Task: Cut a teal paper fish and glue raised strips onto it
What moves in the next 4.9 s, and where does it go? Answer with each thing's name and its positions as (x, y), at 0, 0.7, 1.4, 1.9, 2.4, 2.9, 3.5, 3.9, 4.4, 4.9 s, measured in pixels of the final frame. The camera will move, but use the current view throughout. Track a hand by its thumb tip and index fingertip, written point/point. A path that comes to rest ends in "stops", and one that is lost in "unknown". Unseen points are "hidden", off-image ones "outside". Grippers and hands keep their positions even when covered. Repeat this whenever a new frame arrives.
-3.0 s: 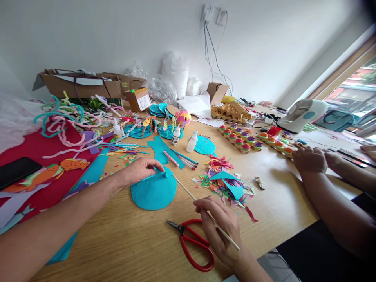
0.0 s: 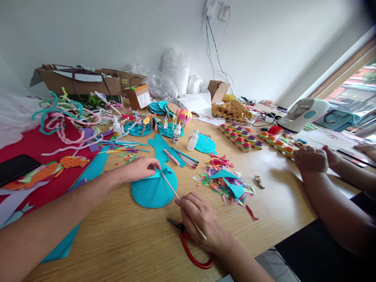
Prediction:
thin wooden stick: (183, 204) (186, 203) (177, 215) (172, 213) (170, 213) (170, 214) (179, 207) (178, 209) (182, 212) (191, 200)
wavy teal paper strip: (159, 172) (151, 174) (153, 173) stops
left hand: (156, 174)/(160, 173) (150, 175)/(152, 173) (151, 174)/(155, 170) (150, 175)/(155, 171) (148, 175)/(155, 172) (147, 175)/(155, 173) (148, 175)/(155, 173) (148, 175)/(156, 172) (150, 177)/(156, 182) (155, 197)/(165, 196)
right hand: (184, 210)/(173, 207) (188, 207)/(176, 204) (177, 219)/(164, 215) (172, 217)/(162, 218) (170, 219)/(160, 219) (169, 220)/(160, 221) (178, 215)/(171, 213) (176, 217)/(170, 217) (182, 218)/(172, 214) (190, 203)/(181, 201)

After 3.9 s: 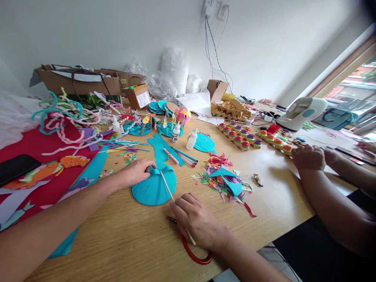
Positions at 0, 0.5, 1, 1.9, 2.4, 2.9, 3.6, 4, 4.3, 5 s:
thin wooden stick: (177, 207) (181, 209) (190, 197) (184, 202) (188, 201) (190, 190) (185, 190) (186, 189) (184, 191) (174, 191)
left hand: (148, 174)/(156, 171) (150, 176)/(156, 180) (155, 196)/(165, 195) (156, 196)/(163, 194) (155, 196)/(163, 192) (154, 195)/(163, 193) (154, 195)/(164, 192) (153, 194)/(164, 191) (153, 195)/(165, 190) (149, 198)/(163, 193)
right hand: (176, 215)/(170, 215) (181, 215)/(172, 211) (189, 201)/(180, 199) (183, 211)/(179, 211) (190, 204)/(180, 202) (196, 195)/(187, 187) (191, 201)/(182, 190) (192, 199)/(182, 188) (189, 201)/(180, 191) (182, 204)/(173, 197)

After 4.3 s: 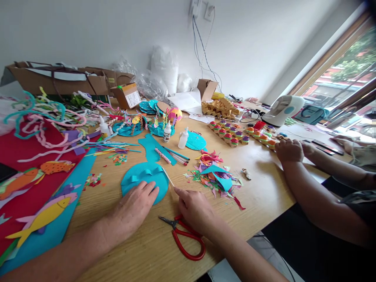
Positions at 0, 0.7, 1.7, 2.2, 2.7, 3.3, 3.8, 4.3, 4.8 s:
thin wooden stick: (176, 190) (167, 190) (151, 197) (150, 198) (151, 196) (138, 200) (138, 202) (141, 199) (150, 197)
left hand: (145, 196)/(158, 191) (142, 200)/(156, 194) (121, 209)/(140, 203) (120, 211)/(141, 204) (121, 212)/(141, 203) (113, 218)/(135, 208) (114, 219)/(136, 207) (119, 217)/(138, 207) (115, 218)/(137, 206)
right hand: (182, 199)/(173, 190) (175, 203)/(165, 197) (159, 212)/(152, 205) (160, 213)/(152, 208) (160, 211)/(152, 205) (148, 215)/(139, 209) (149, 218)/(140, 211) (153, 218)/(141, 205) (159, 211)/(151, 204)

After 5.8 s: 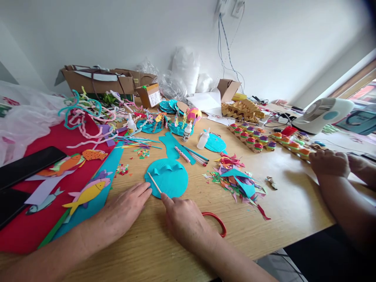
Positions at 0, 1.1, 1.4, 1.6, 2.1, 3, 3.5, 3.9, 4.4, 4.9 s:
thin wooden stick: (161, 193) (161, 193) (160, 194) (160, 194) (160, 194) (171, 190) (171, 190) (184, 186) stops
left hand: (138, 200)/(153, 194) (138, 199)/(154, 193) (137, 199)/(153, 196) (138, 196)/(151, 189) (139, 191)/(152, 183) (141, 190)/(150, 187) stops
right hand: (171, 211)/(162, 201) (170, 211)/(161, 200) (170, 211)/(161, 200) (170, 212)/(161, 202) (170, 212)/(160, 200) (180, 208)/(171, 197) (181, 207)/(171, 196) (191, 200)/(183, 192) stops

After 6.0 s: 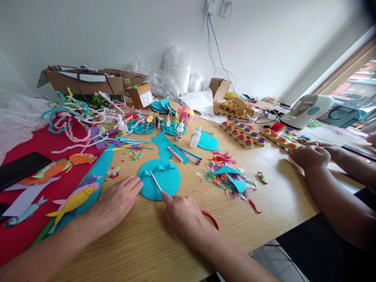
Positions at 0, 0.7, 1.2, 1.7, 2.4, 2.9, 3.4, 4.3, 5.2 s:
thin wooden stick: (162, 192) (154, 195) (152, 196) (151, 198) (151, 198) (150, 198) (150, 198) (163, 191) (159, 194)
left hand: (133, 192)/(143, 188) (131, 194)/(141, 190) (131, 193)/(140, 191) (130, 194)/(141, 191) (131, 193)/(141, 191) (133, 193)/(143, 188) (132, 193)/(142, 187) (134, 190)/(142, 190) (130, 175)/(139, 175)
right hand: (170, 206)/(164, 201) (163, 213)/(154, 204) (162, 214)/(152, 204) (161, 215)/(152, 207) (162, 214)/(152, 206) (159, 215)/(150, 207) (159, 216)/(150, 206) (170, 205)/(162, 197) (166, 208)/(157, 197)

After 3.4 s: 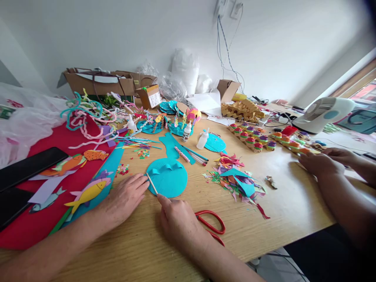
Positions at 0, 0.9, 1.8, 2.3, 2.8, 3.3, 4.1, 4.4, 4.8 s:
thin wooden stick: (157, 195) (170, 190) (166, 192) (159, 193) (158, 193) (159, 193) (160, 193) (160, 191) (164, 198)
left hand: (140, 189)/(150, 184) (143, 186)/(150, 188) (139, 172)/(147, 173) (136, 189)/(151, 188) (135, 192)/(152, 188) (136, 192)/(151, 189) (134, 180)/(148, 177) (135, 180)/(148, 178) (139, 175)/(150, 178)
right hand: (166, 213)/(157, 204) (177, 204)/(169, 196) (173, 206)/(165, 195) (168, 206)/(161, 203) (165, 207)/(157, 200) (166, 209)/(158, 199) (166, 208)/(159, 198) (166, 202)/(157, 192) (172, 210)/(163, 207)

